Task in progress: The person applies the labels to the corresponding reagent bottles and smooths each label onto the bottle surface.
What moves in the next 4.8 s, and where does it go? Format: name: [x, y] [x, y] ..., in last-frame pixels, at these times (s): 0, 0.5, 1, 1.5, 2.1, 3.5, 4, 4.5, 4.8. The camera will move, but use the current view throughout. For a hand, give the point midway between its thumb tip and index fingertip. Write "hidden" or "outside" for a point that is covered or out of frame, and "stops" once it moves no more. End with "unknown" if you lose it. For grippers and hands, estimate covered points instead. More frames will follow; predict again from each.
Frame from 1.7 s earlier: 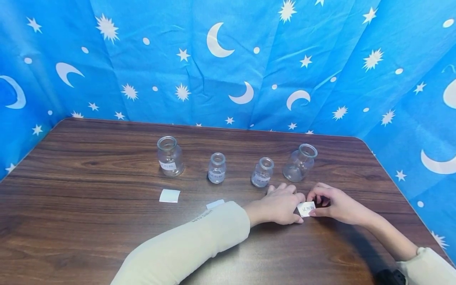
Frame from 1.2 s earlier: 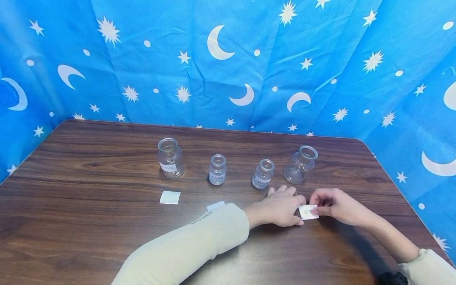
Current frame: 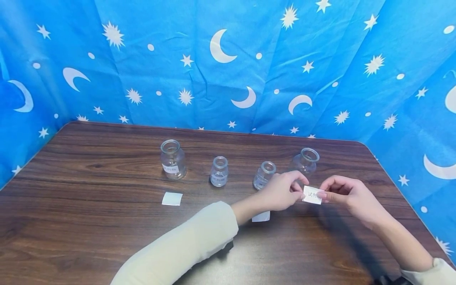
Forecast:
white handwritten label: [312, 195] [312, 198] [313, 198] [311, 199] [320, 200] [308, 193] [306, 191] [305, 186] [306, 183]
white label backing paper: [311, 197] [311, 200] [312, 201] [308, 201] [306, 203] [296, 210] stops
left hand: [308, 190] [307, 194] [306, 193] [307, 194] [300, 197] [308, 189] [303, 187] [300, 181] [300, 180]
right hand: [322, 193] [321, 196] [322, 195] [317, 199] [329, 200] [315, 196] [318, 192] [314, 187] [314, 183]

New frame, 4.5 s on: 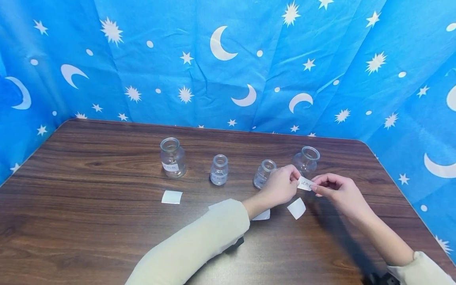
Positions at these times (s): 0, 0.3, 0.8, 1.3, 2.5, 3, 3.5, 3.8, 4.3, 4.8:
left hand: [300, 180] [301, 179] [301, 177] [300, 177] [299, 167] [300, 169] [301, 168] stops
right hand: [315, 185] [314, 182] [313, 180] [312, 178] [314, 173] stops

